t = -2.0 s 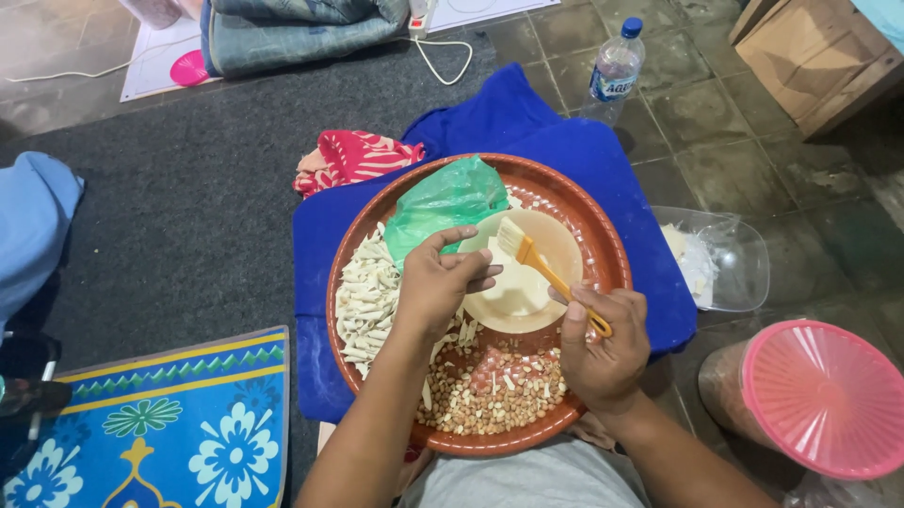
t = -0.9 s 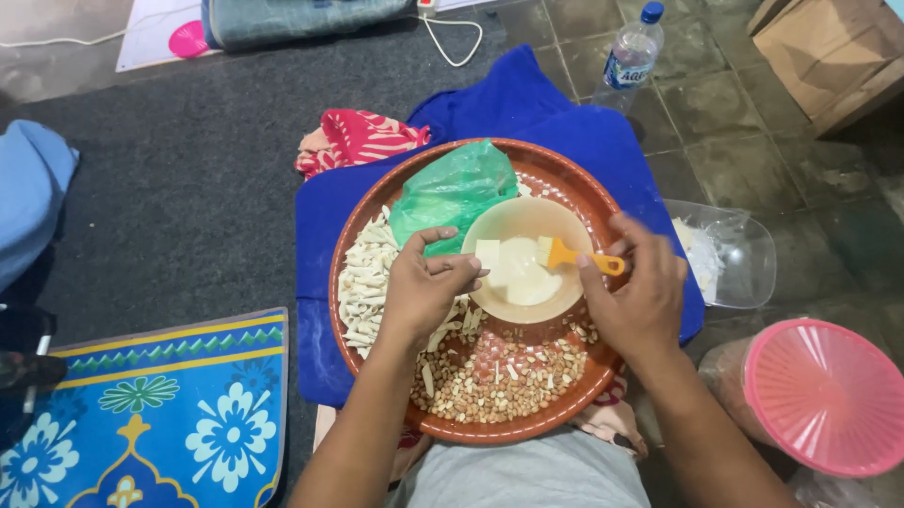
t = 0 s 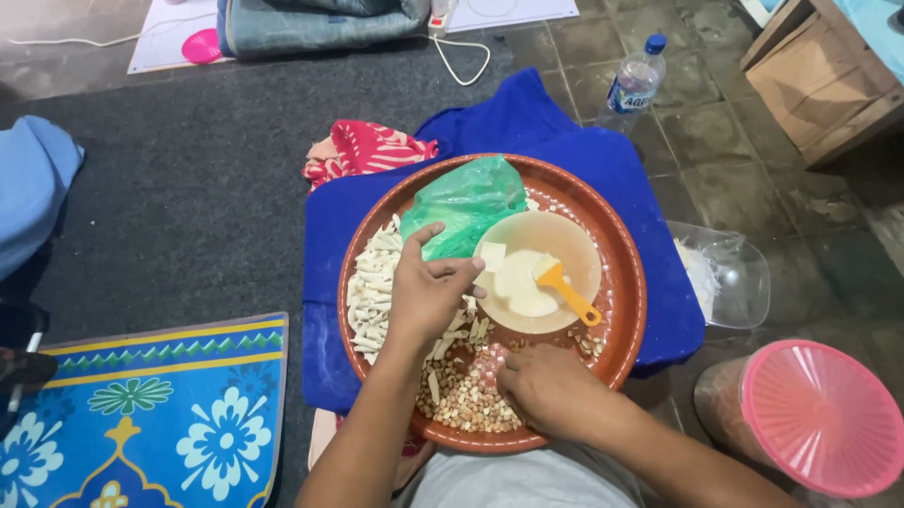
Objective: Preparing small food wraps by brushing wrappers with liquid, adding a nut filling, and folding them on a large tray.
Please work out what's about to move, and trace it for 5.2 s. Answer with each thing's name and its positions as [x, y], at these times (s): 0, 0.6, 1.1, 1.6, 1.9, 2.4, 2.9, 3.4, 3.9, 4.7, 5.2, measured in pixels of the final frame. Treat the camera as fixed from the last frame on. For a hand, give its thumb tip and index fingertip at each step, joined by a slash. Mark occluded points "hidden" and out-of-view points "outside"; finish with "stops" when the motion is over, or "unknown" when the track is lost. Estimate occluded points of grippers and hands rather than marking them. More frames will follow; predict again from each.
small square dough wrapper: [492, 255] [504, 268] [513, 283] [514, 283] [519, 282] [525, 275] [524, 262] [528, 261] [528, 263] [526, 269] [527, 270]
left hand: [475, 267]/[438, 230] [490, 275]/[454, 246] [505, 288]/[474, 263] [508, 295]/[476, 260] [518, 293]/[478, 260] [525, 290]/[482, 256] [514, 272]/[478, 240] [520, 271]/[480, 241] [523, 272]/[483, 242] [526, 277]/[478, 251] [525, 279]/[480, 250]
right hand: [506, 391]/[514, 387] [532, 326]/[533, 317] [527, 285]/[523, 280] [531, 284]/[525, 278] [537, 286]/[528, 277] [544, 291]/[531, 281] [546, 272]/[542, 254] [545, 268]/[537, 254] [544, 270]/[533, 257] [545, 273]/[534, 265] [546, 274]/[539, 264]

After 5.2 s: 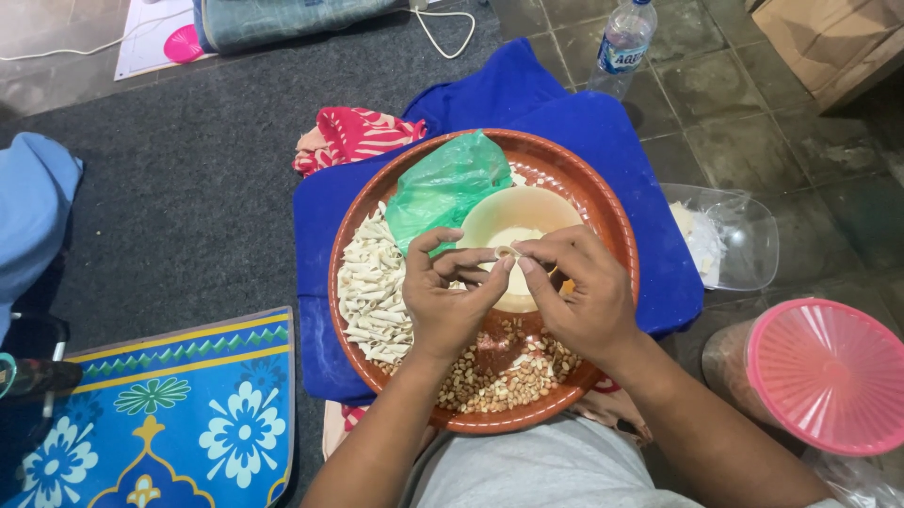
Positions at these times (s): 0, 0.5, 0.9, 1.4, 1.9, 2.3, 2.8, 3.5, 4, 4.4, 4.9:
small square dough wrapper: [507, 253] [509, 256] [507, 252] [515, 252] [518, 266] [522, 263] [530, 254] [500, 226] [501, 228] [508, 236] [520, 250]
left hand: [508, 262]/[459, 234] [512, 267]/[461, 235] [506, 265]/[473, 240] [513, 270]/[488, 241] [510, 268]/[482, 229] [517, 275]/[489, 228] [524, 268]/[493, 206] [497, 236]/[469, 209] [500, 236]/[471, 216] [505, 246]/[473, 221] [517, 262]/[481, 227]
right hand: [525, 256]/[517, 246] [530, 263]/[516, 252] [531, 273]/[515, 249] [533, 274]/[517, 249] [537, 271]/[524, 257] [536, 268]/[534, 257] [542, 258]/[542, 251] [530, 269]/[522, 246] [530, 273]/[516, 253] [536, 270]/[522, 247] [539, 266]/[517, 251]

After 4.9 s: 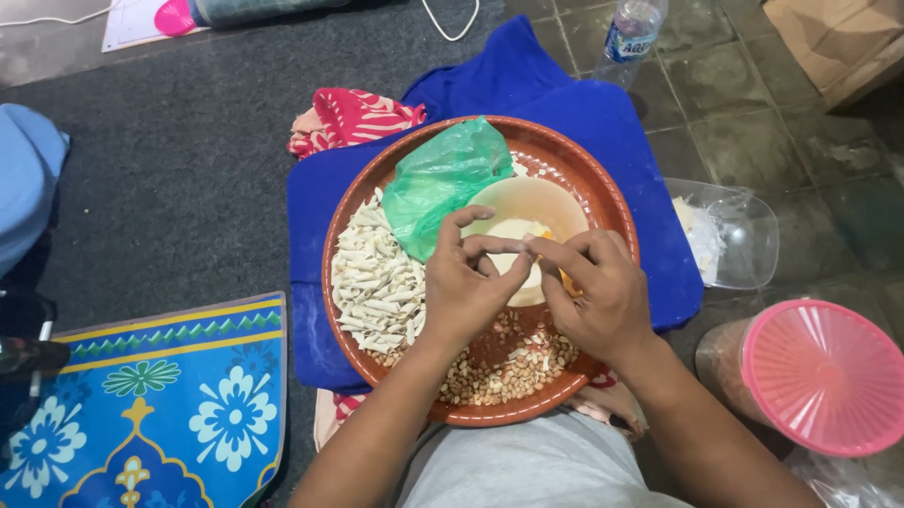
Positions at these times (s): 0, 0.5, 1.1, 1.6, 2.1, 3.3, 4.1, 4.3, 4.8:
small square dough wrapper: [528, 241] [532, 236] [466, 251] [327, 261] [322, 266] [337, 297] hidden hidden hidden
left hand: [524, 254]/[489, 217] [524, 255]/[490, 215] [474, 256]/[429, 214] [327, 274]/[276, 258] [322, 277]/[277, 260] [326, 302]/[282, 276] [382, 338]/[369, 317] [440, 368]/[433, 350] [429, 322]/[422, 294]
right hand: [546, 258]/[526, 243] [548, 258]/[532, 236] [575, 263]/[564, 240] unknown

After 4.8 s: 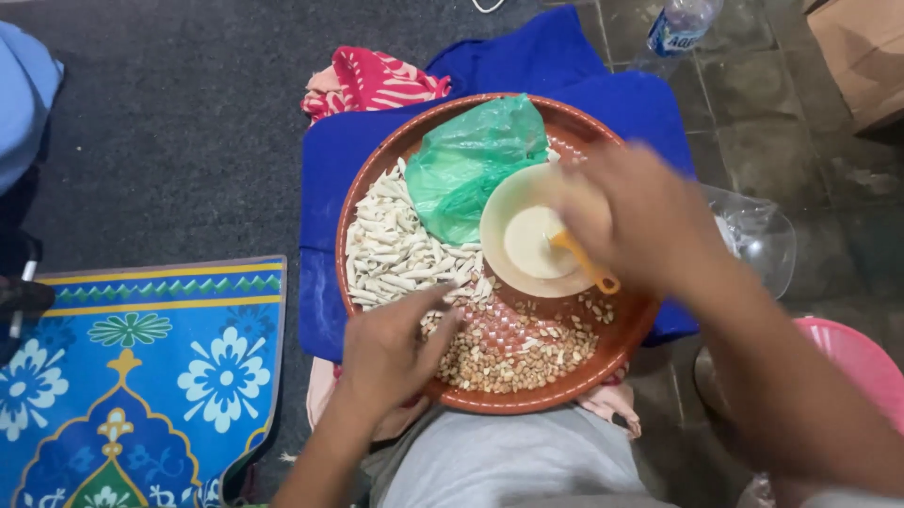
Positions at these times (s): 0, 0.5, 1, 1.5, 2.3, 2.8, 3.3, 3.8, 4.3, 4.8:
green plastic bag: [472, 162] [475, 154] [451, 177] [456, 174] [458, 166] [458, 179] [479, 185] [487, 185] [478, 155] [478, 155]
small square dough wrapper: hidden hidden hidden hidden hidden [473, 149] [545, 130] [559, 143] [492, 327] [457, 307]
left hand: [456, 315]/[450, 285] [486, 187]/[457, 155] [419, 143]/[413, 125] [432, 147]/[426, 128] [437, 142]/[433, 119] [427, 111]/[443, 99] [507, 122]/[514, 132] [532, 94]/[512, 110] [493, 341]/[501, 316] [445, 318]/[447, 304]
right hand: [571, 213]/[571, 174] [497, 100]/[502, 115] [451, 148]/[451, 150] [460, 201]/[468, 191] [460, 171]/[475, 163] [469, 150]/[479, 143] [561, 127]/[559, 112] [574, 145]/[573, 130] [522, 338]/[509, 323] [499, 348]/[489, 326]

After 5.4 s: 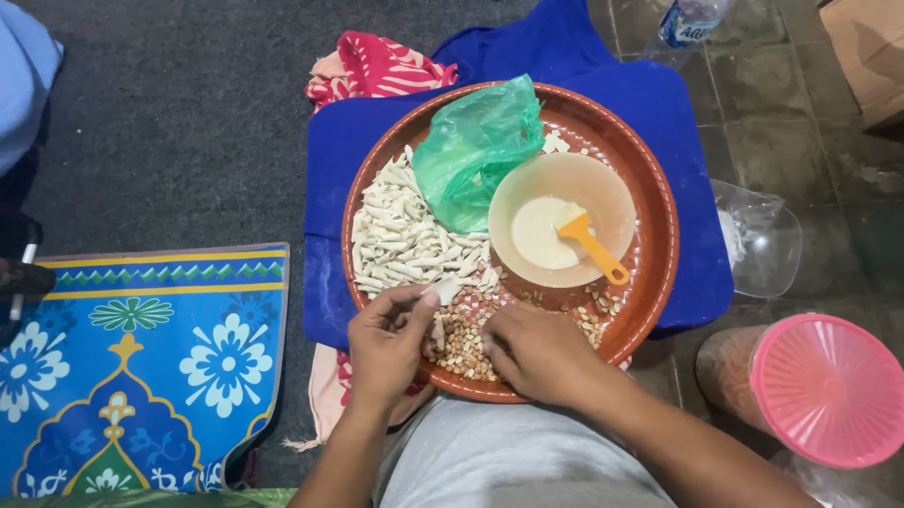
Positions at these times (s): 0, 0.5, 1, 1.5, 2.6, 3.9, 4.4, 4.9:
orange-handled pastry brush: [589, 244] [589, 244] [589, 244] [589, 244] [589, 244] [589, 237] [595, 205] [624, 210]
small square dough wrapper: [444, 291] [489, 298] [493, 295] [493, 297] [494, 304] [506, 233] [509, 225] [522, 222]
left hand: [433, 301]/[428, 292] [475, 317]/[479, 306] [478, 316]/[482, 298] [485, 323]/[482, 303] [485, 314]/[490, 304] [508, 242]/[498, 243] [512, 232]/[485, 209] [529, 232]/[494, 205]
right hand: [492, 350]/[496, 340] [498, 319]/[497, 306] [505, 318]/[501, 303] [506, 322]/[498, 308] [521, 317]/[521, 280] [605, 267]/[602, 252] [596, 206]/[596, 191] [635, 214]/[628, 206]

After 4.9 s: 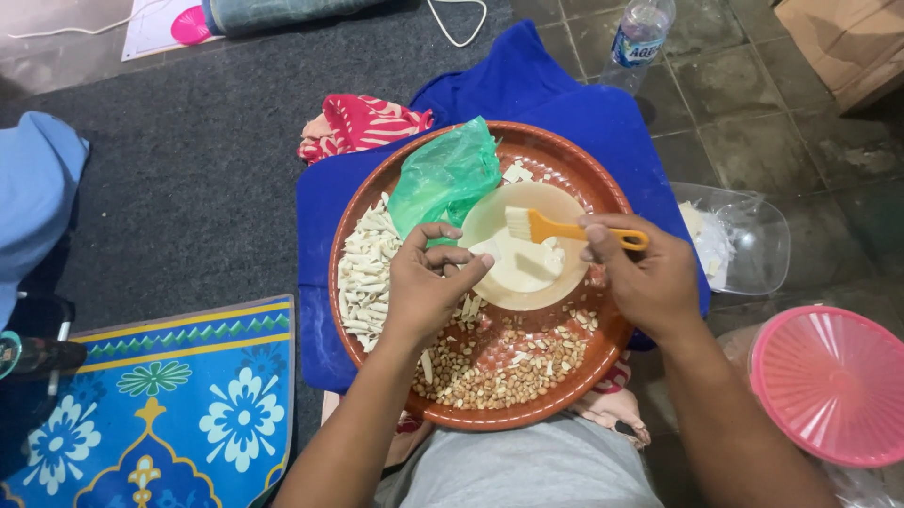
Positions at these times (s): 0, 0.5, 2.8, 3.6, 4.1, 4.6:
orange-handled pastry brush: [569, 230] [587, 237] [568, 234] stops
small square dough wrapper: [483, 251] [498, 244] [463, 249] [488, 272] stops
left hand: [489, 260]/[456, 238] [503, 252]/[472, 226] [472, 264]/[436, 238] [490, 285]/[453, 249] stops
right hand: [586, 232]/[579, 224] [628, 237]/[612, 227] unknown

